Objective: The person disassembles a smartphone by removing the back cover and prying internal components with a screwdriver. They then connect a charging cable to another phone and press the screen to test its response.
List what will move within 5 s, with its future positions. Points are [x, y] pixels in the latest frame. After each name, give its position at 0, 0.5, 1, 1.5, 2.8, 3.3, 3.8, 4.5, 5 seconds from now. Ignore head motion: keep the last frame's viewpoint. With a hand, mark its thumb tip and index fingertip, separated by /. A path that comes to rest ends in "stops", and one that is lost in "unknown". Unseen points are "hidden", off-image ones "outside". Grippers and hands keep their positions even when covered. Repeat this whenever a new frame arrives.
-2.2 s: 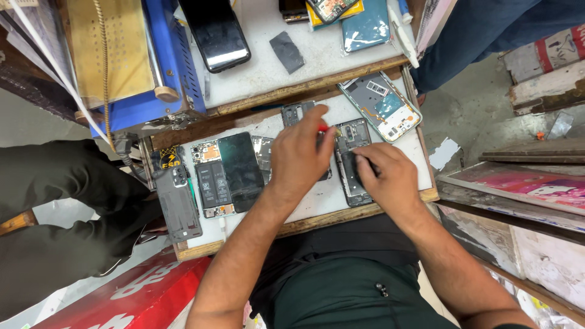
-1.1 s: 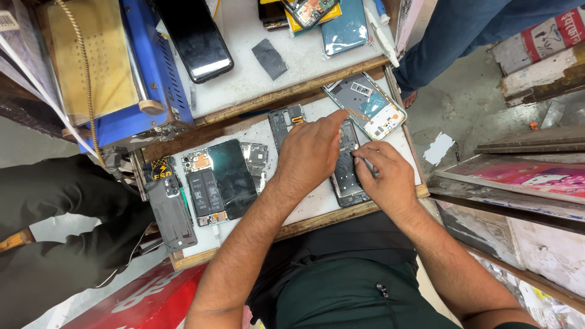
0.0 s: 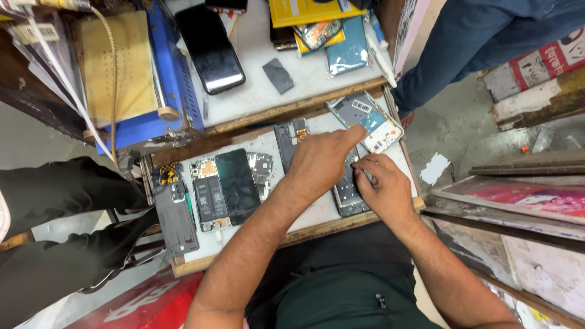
red-handled screwdriver: hidden hidden hidden hidden [285, 163] [276, 174] [277, 179] stops
left hand: [350, 143]/[355, 133] [344, 148]/[356, 127] [346, 146]/[356, 131] [350, 143]/[353, 126] [300, 164]/[285, 146] [288, 174]/[271, 159] [289, 178]/[272, 163] stops
right hand: [358, 173]/[355, 164] [357, 172]/[355, 162] [357, 171]/[355, 162] [357, 172]/[355, 163] [337, 155]/[338, 147] [346, 149]/[350, 146] [348, 152]/[351, 141] [349, 143]/[349, 137] [347, 143]/[348, 137]

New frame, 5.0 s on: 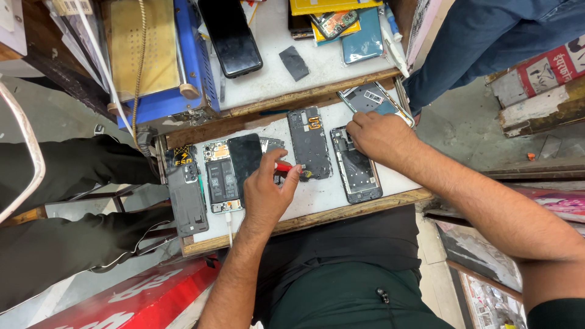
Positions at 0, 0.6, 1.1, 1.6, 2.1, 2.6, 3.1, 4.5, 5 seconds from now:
red-handled screwdriver: [287, 169] [281, 168] [299, 171] [322, 181] [331, 181] hidden hidden hidden [333, 178]
opened black smartphone without back cover: [355, 164] [355, 164] [357, 165] [351, 147] stops
left hand: [299, 169]/[284, 152] [293, 168]/[277, 153] [310, 172]/[295, 155] [334, 184]/[323, 164] [338, 186]/[336, 169] [348, 185]/[347, 173] [344, 187]/[357, 175] [346, 186]/[346, 177] [339, 180]/[332, 167]
right hand: [356, 138]/[358, 132] [321, 156]/[321, 149] [366, 209]/[372, 177] [358, 192]/[369, 168] [358, 193]/[364, 169] [357, 191]/[361, 168] [359, 189]/[361, 164] [351, 195]/[353, 181] [350, 193]/[350, 179]

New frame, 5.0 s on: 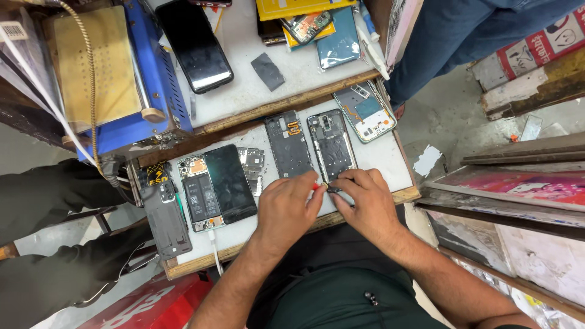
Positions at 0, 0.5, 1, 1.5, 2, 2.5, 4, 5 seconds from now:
red-handled screwdriver: [316, 186] [302, 216] [322, 208] [316, 187] [332, 184] hidden hidden [280, 199]
left hand: [323, 188]/[315, 175] [313, 215]/[300, 208] [323, 211]/[316, 201] [326, 189]/[314, 166] [335, 186]/[337, 169] [339, 187]/[345, 171] [351, 180]/[349, 170] [293, 195]/[277, 189]
right hand: [335, 197]/[334, 183] [337, 198]/[333, 189] [331, 190]/[333, 185] [360, 176]/[359, 168] [365, 177]/[356, 171] [360, 180]/[354, 173] [349, 190]/[349, 179] [350, 189]/[348, 181]

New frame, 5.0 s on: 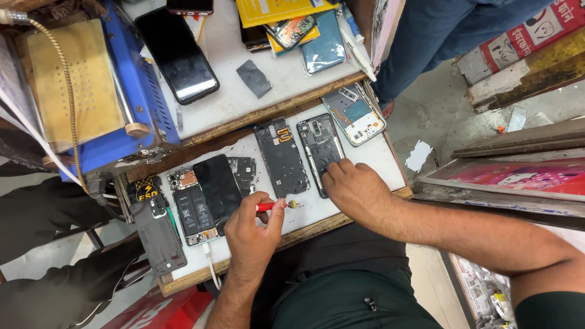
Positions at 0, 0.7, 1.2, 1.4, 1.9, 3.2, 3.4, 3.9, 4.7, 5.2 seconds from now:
red-handled screwdriver: [270, 207] [267, 210] [299, 216] [299, 220] [295, 214] hidden hidden [290, 189] [293, 224] [287, 218]
left hand: [284, 201]/[267, 196] [282, 204]/[265, 200] [313, 215]/[298, 208] [313, 218]/[298, 211] [309, 213]/[293, 204] [331, 193]/[340, 177] [340, 191]/[341, 173] [306, 187]/[289, 175] [308, 222]/[291, 213] [299, 216]/[282, 206]
right hand: [340, 191]/[338, 183] [344, 190]/[338, 184] [346, 190]/[341, 182] [348, 186]/[342, 178] [337, 182]/[340, 176] [343, 193]/[339, 179] [342, 191]/[340, 179] [335, 192]/[333, 185] [307, 172]/[310, 164] [328, 190]/[324, 179]

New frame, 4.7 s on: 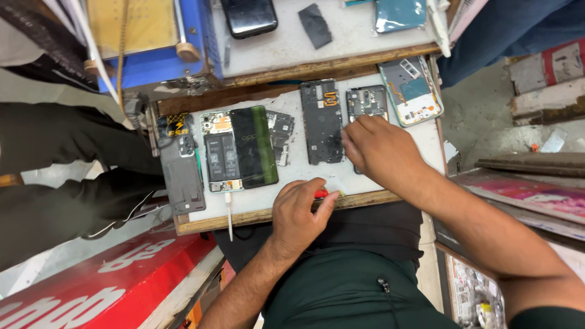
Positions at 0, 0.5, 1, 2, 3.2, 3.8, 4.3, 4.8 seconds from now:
red-handled screwdriver: [321, 194] [315, 186] [313, 189] [305, 185] [365, 164] hidden hidden hidden
left hand: [336, 196]/[322, 182] [328, 187]/[314, 173] [326, 190]/[312, 177] [319, 185]/[304, 172] [370, 167]/[372, 148] [384, 172]/[402, 152] [388, 167]/[407, 153] [388, 169]/[398, 161]
right hand: [347, 144]/[351, 136] [364, 167]/[362, 155] [358, 165]/[356, 158] [349, 166]/[353, 162] [388, 171]/[383, 159] stops

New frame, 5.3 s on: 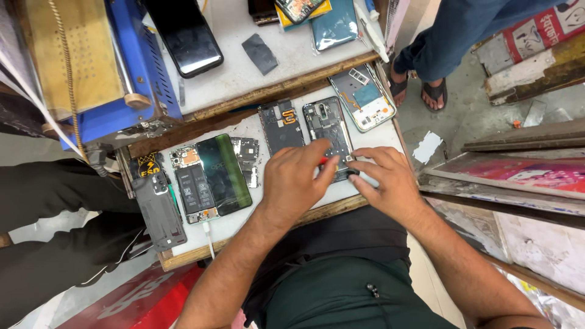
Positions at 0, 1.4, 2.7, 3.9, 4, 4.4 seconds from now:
red-handled screwdriver: [324, 161] [343, 167] [307, 128] [265, 46] stops
left hand: [336, 159]/[326, 145] [348, 169]/[345, 145] [305, 134]/[308, 114] [210, 189]/[204, 180] [211, 211]/[203, 201] [249, 211]/[223, 192]
right hand: [352, 180]/[350, 164] [370, 168]/[360, 161] [342, 185]/[339, 169] [347, 182]/[343, 171] [331, 189]/[323, 178] [254, 157]/[223, 134]

